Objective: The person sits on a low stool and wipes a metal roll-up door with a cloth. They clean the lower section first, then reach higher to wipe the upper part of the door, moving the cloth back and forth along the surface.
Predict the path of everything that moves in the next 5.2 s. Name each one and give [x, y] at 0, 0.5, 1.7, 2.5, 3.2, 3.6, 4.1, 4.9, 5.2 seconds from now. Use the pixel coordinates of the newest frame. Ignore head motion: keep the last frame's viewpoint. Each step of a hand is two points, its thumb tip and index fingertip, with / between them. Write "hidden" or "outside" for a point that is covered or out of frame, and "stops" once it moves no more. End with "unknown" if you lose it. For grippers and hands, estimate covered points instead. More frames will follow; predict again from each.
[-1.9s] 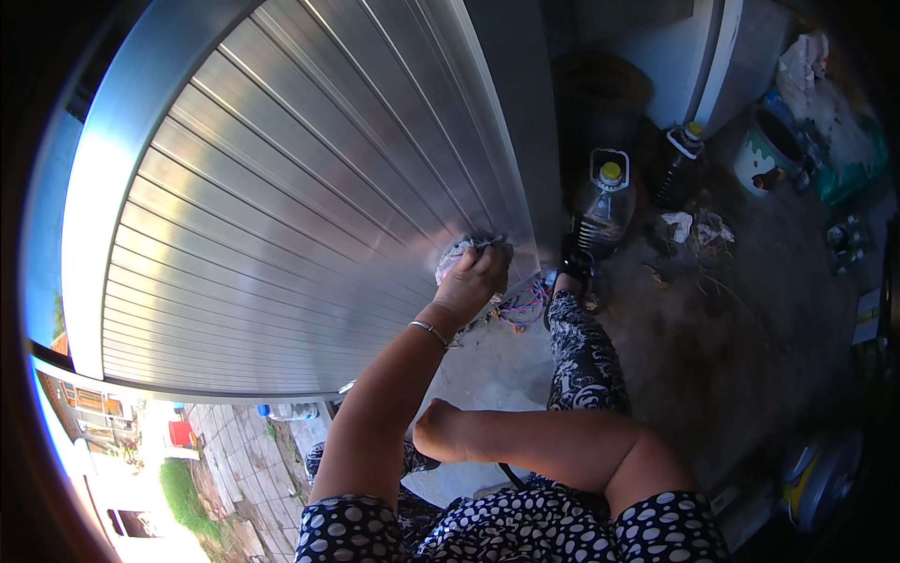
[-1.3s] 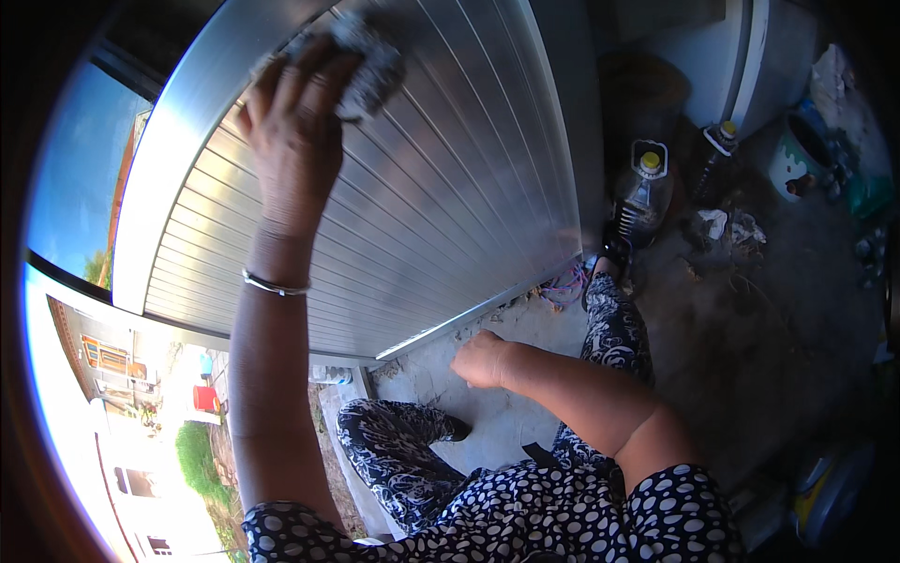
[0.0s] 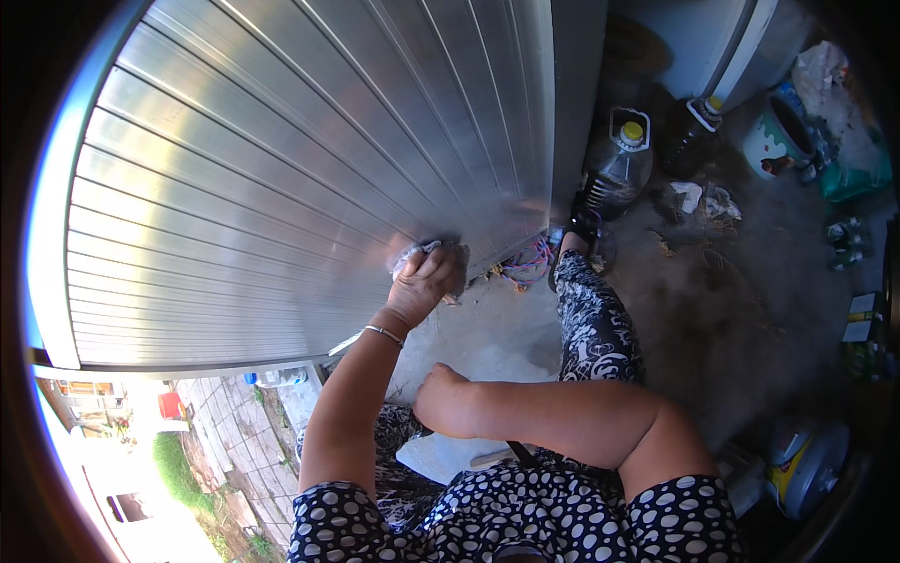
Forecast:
grey cleaning cloth: [429, 259] [225, 164] [380, 284] [135, 197] [365, 289] [383, 305] [215, 257] [277, 306] [336, 316]
left hand: [439, 285]/[458, 266] [217, 193]/[219, 155] [389, 306]/[410, 291] [146, 208]/[122, 185] [368, 310]/[387, 297] [388, 322]/[407, 310] [208, 277]/[208, 253] [297, 299]/[267, 313] [338, 302]/[340, 301]
right hand: [445, 415]/[442, 411] [444, 383]/[444, 379] [458, 411]/[447, 402] [455, 388]/[450, 383] [468, 419]/[456, 410] [463, 417]/[453, 409] [460, 389]/[455, 385] [462, 405]/[448, 399] [461, 413]/[454, 405]

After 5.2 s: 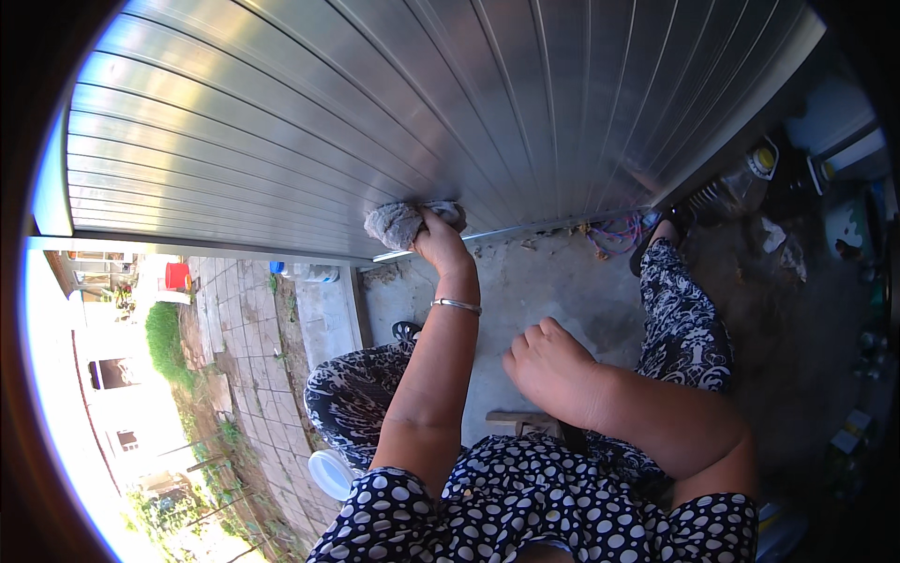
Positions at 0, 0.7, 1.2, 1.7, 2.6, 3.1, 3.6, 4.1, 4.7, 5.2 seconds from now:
grey cleaning cloth: [408, 221] [354, 213] [121, 131] [193, 161] [391, 229] [126, 114] [281, 154] [437, 232] [413, 231] [139, 168]
left hand: [417, 205]/[416, 205] [341, 198]/[329, 216] [94, 129]/[111, 110] [198, 144]/[172, 184] [376, 223]/[387, 209] [121, 95]/[112, 116] [306, 135]/[260, 166] [445, 223]/[438, 223] [406, 220]/[412, 218] [120, 159]/[112, 176]
right hand: [535, 374]/[528, 362] [539, 349]/[532, 339] [538, 326]/[531, 320] [538, 331]/[530, 322] [537, 354]/[530, 343] [541, 330]/[536, 319] [546, 328]/[538, 318] [538, 362]/[529, 348] [543, 356]/[535, 344] [539, 332]/[532, 323]

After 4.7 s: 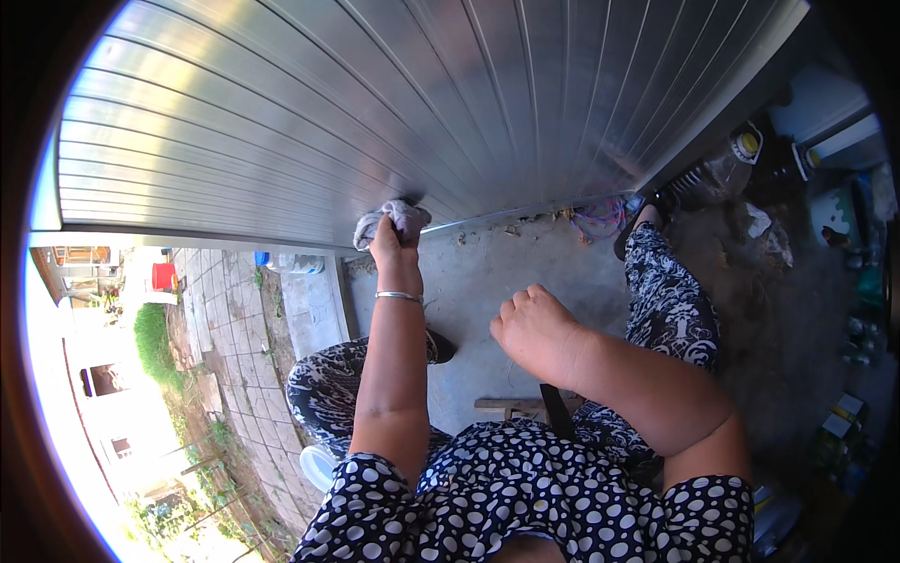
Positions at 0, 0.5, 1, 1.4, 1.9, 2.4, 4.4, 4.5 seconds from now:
grey cleaning cloth: [392, 221] [122, 166] [205, 203] [348, 239] [385, 246] [214, 220] [306, 200] [282, 197]
left hand: [385, 210]/[390, 208] [104, 157]/[96, 176] [197, 196]/[178, 223] [345, 231]/[328, 237] [378, 239]/[384, 235] [208, 212]/[191, 217] [288, 192]/[301, 180] [263, 189]/[276, 177]
right hand: [524, 339]/[515, 328] [519, 316]/[512, 307] [519, 320]/[505, 311] [519, 348]/[507, 336] [526, 347]/[516, 334] [526, 323]/[515, 314] [503, 329]/[498, 328] [506, 328]/[501, 324]

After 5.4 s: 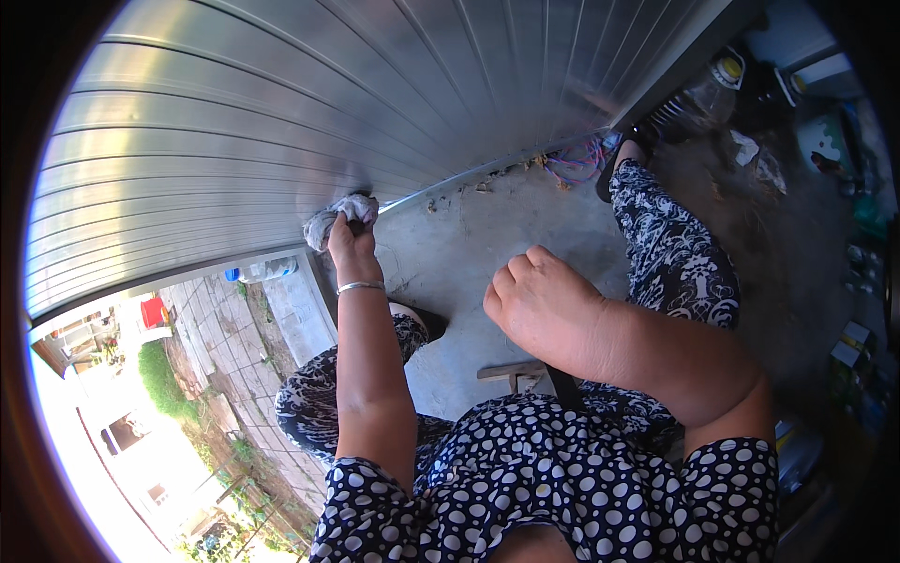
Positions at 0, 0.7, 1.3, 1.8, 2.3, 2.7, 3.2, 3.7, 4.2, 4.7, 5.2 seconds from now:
grey cleaning cloth: [342, 217] [394, 207] [207, 157] [330, 181] [405, 204] [421, 193] [296, 147] [310, 158] [411, 192] [429, 194] [439, 212]
left hand: [339, 209]/[343, 201] [382, 204]/[390, 193] [179, 191]/[195, 149] [322, 175]/[329, 161] [403, 197]/[406, 192] [410, 189]/[416, 182] [267, 162]/[288, 127] [279, 156]/[296, 129] [406, 182]/[412, 173] [423, 188]/[428, 181] [454, 227]/[448, 200]
right hand: [529, 315]/[509, 290] [522, 328]/[504, 303] [526, 290]/[513, 276] [530, 304]/[511, 284] [536, 323]/[515, 292] [533, 317]/[514, 292] [529, 291]/[517, 278] [529, 292]/[511, 275] [532, 317]/[513, 291] [535, 310]/[521, 288] [495, 249]/[482, 183]

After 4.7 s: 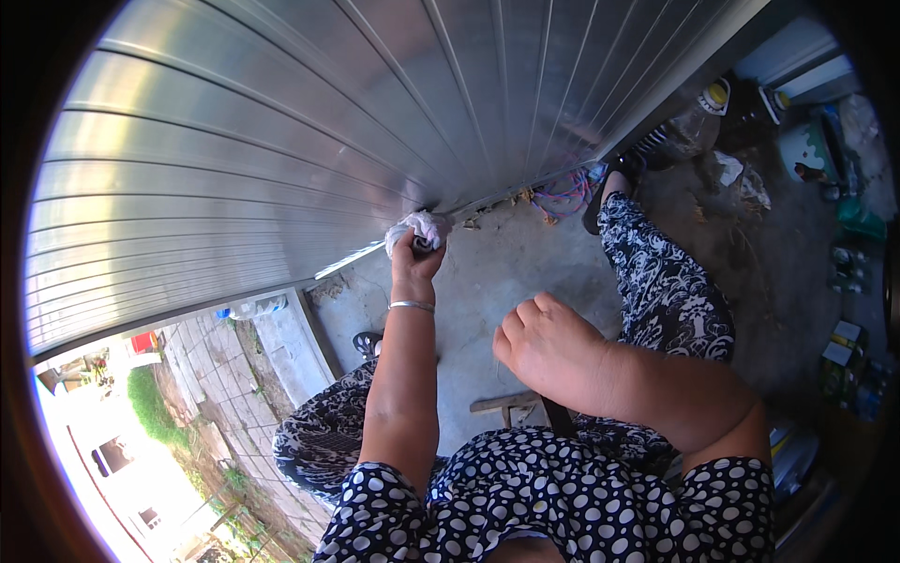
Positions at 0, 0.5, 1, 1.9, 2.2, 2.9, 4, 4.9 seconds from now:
grey cleaning cloth: [418, 232] [432, 257] [450, 343] [438, 310] [429, 250] [415, 203] [429, 201] [446, 222]
left hand: [412, 226]/[416, 218] [447, 273]/[440, 244] [417, 343]/[442, 308] [404, 324]/[391, 276] [293, 276]/[268, 245] [274, 323]/[267, 290] [297, 316]/[284, 288] [251, 340]/[250, 313]
right hand: [532, 354]/[517, 334] [490, 297]/[477, 232] [446, 329]/[436, 227] [439, 309]/[432, 264] [437, 277]/[441, 211] [412, 184]/[412, 159] [422, 204]/[414, 200] [433, 205]/[422, 206]

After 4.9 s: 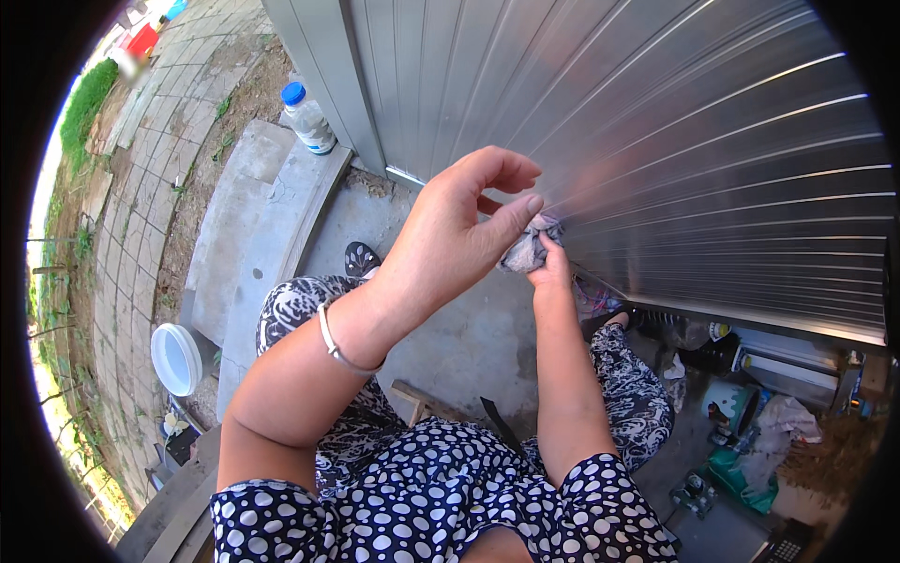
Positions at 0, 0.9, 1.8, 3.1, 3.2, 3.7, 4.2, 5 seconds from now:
grey cleaning cloth: [532, 243] [597, 253] [573, 260] [603, 295] [580, 285] [485, 232] [589, 284] [606, 275]
left hand: [536, 201]/[530, 178] [563, 194]/[554, 176] [557, 215]/[549, 193] [543, 215]/[538, 190] [543, 218]/[540, 191] [539, 211]/[535, 189] [566, 210]/[558, 193] [563, 195]/[553, 179]
right hand: [539, 226]/[526, 217] [631, 236]/[616, 222] [588, 254]/[578, 242] [613, 286]/[607, 282] [591, 276]/[587, 273] [488, 223]/[479, 217] [606, 275]/[598, 268] [626, 266]/[611, 252]

